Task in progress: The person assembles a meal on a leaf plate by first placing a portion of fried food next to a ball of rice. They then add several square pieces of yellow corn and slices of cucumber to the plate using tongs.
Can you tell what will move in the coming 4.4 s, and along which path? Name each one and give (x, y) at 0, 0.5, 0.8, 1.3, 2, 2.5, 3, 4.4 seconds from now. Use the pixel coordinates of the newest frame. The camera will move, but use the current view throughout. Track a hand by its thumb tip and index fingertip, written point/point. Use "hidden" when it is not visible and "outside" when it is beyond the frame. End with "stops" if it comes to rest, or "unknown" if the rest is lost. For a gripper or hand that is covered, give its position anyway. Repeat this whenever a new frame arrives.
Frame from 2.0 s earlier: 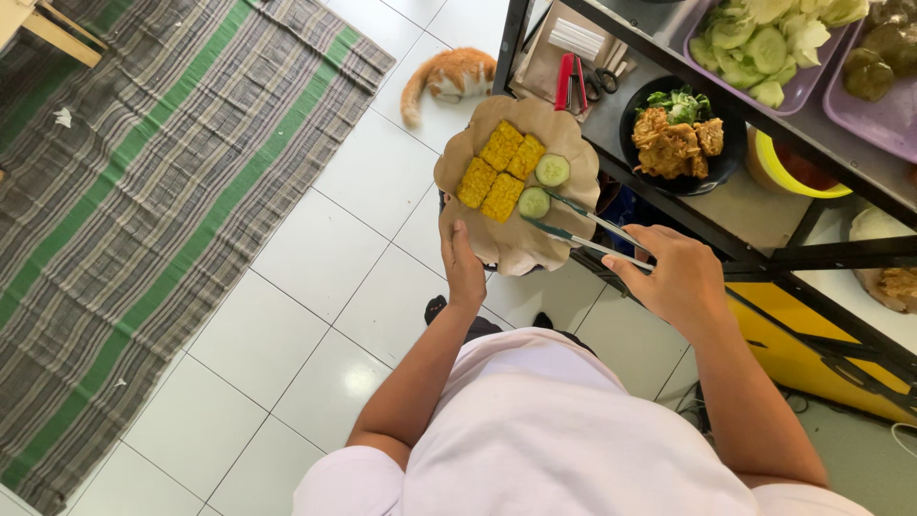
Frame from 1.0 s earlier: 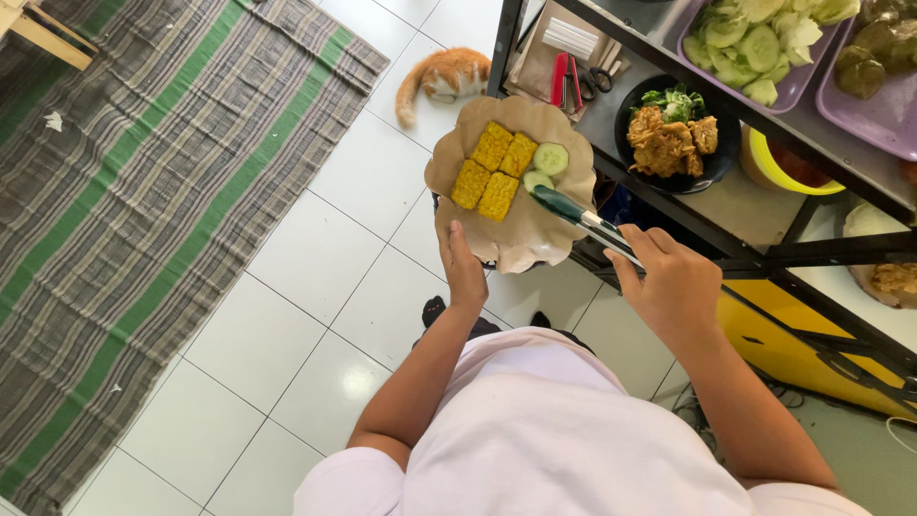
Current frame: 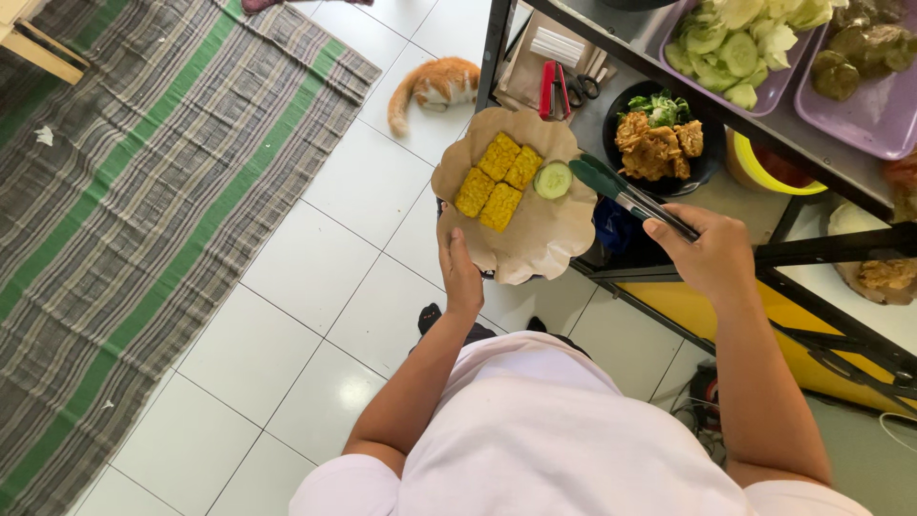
scalloped plate lined with brown paper: (514, 195) (518, 198) (519, 199) (521, 200) (524, 200) (529, 201) (541, 200) (567, 227)
green-tipped metal tongs: (633, 198) (613, 216) (607, 224) (618, 221) (614, 221) (625, 227) (640, 236) (697, 253)
cucumber slice: (553, 179) (557, 184) (551, 199) (557, 190) (561, 191) (567, 192) (580, 194) (605, 234)
cucumber slice: hidden hidden hidden (549, 201) (551, 202) (557, 203) (570, 203) (591, 241)
left hand: (456, 232)/(452, 206) (458, 232)/(457, 206) (459, 232)/(458, 206) (461, 232)/(459, 206) (465, 231)/(461, 205) (467, 230)/(465, 202) (477, 227)/(480, 202) (496, 220)/(508, 199)
right hand: (648, 225)/(663, 208) (625, 247)/(648, 214) (622, 253)/(642, 223) (631, 249)/(652, 220) (630, 251)/(648, 221) (638, 255)/(661, 224) (650, 265)/(675, 236) (696, 281)/(727, 262)

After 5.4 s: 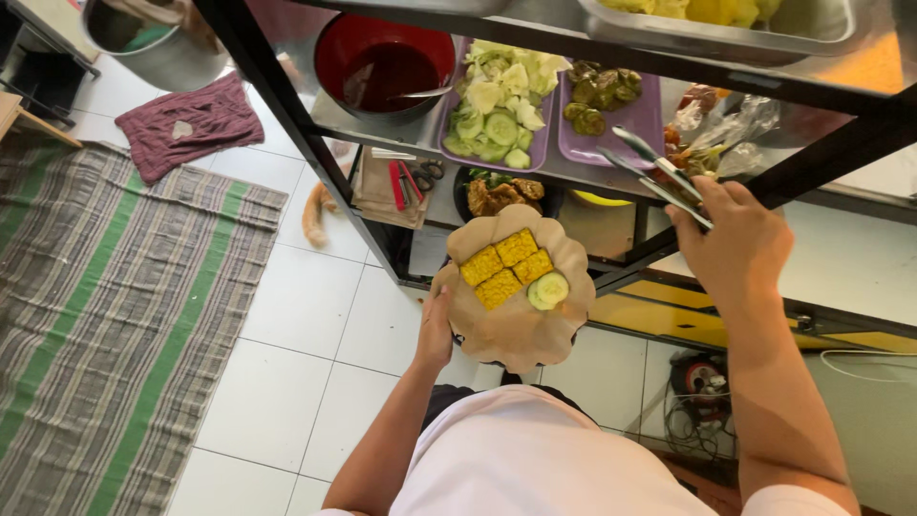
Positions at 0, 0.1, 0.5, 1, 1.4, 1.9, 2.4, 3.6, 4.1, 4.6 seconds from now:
scalloped plate lined with brown paper: (513, 287) (521, 286) (532, 291) (524, 287) (520, 284) (523, 281) (523, 281) (567, 289) (583, 320) (584, 330)
green-tipped metal tongs: (659, 175) (655, 170) (646, 166) (647, 163) (658, 158) (651, 168) (644, 156) (632, 372) (606, 420) (620, 449)
cucumber slice: (552, 288) (559, 286) (571, 293) (563, 291) (557, 288) (559, 286) (560, 287) (602, 308) (613, 352) (613, 367)
cucumber slice: (540, 297) (547, 295) (559, 300) (551, 298) (546, 295) (547, 293) (547, 294) (587, 311) (596, 350) (598, 362)
olive-green cooked vegetable piece: (583, 119) (583, 119) (583, 119) (583, 119) (597, 115) (597, 119) (593, 114) (579, 314) (578, 355) (587, 375)
left hand: (444, 290)/(456, 275) (452, 290)/(463, 276) (464, 289)/(476, 275) (456, 282)/(471, 268) (452, 280)/(467, 267) (454, 275)/(468, 264) (455, 271)/(470, 259) (501, 266)/(518, 261) (524, 279)/(537, 282) (534, 285)/(549, 288)
right hand: (674, 207)/(700, 182) (669, 199)/(692, 169) (655, 194)/(677, 165) (656, 189)/(676, 165) (666, 185)/(682, 173) (658, 195)/(682, 178) (652, 185)/(674, 165) (647, 405)/(665, 388) (605, 458)/(631, 445) (612, 492)/(644, 482)

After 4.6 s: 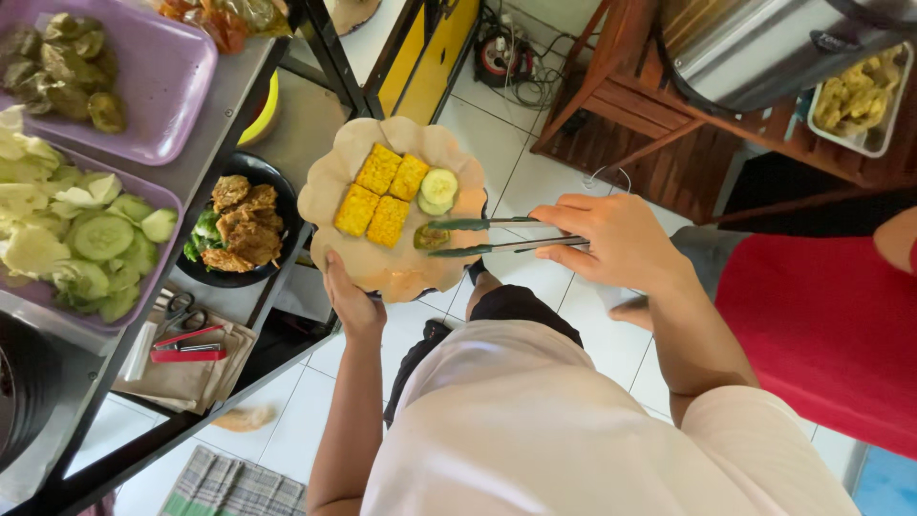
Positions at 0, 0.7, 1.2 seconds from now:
scalloped plate lined with brown paper: (396, 208) (356, 238) (339, 265)
green-tipped metal tongs: (504, 234) (254, 128) (164, 140)
cucumber slice: (440, 186) (381, 205) (354, 228)
cucumber slice: (433, 201) (382, 220) (360, 243)
olive-green cooked vegetable piece: (431, 238) (399, 251) (381, 267)
left hand: (333, 257)/(344, 235) (316, 306)/(317, 283) (314, 339)/(310, 315)
right hand: (541, 256)/(539, 219) (304, 137)/(285, 92) (206, 143)/(176, 103)

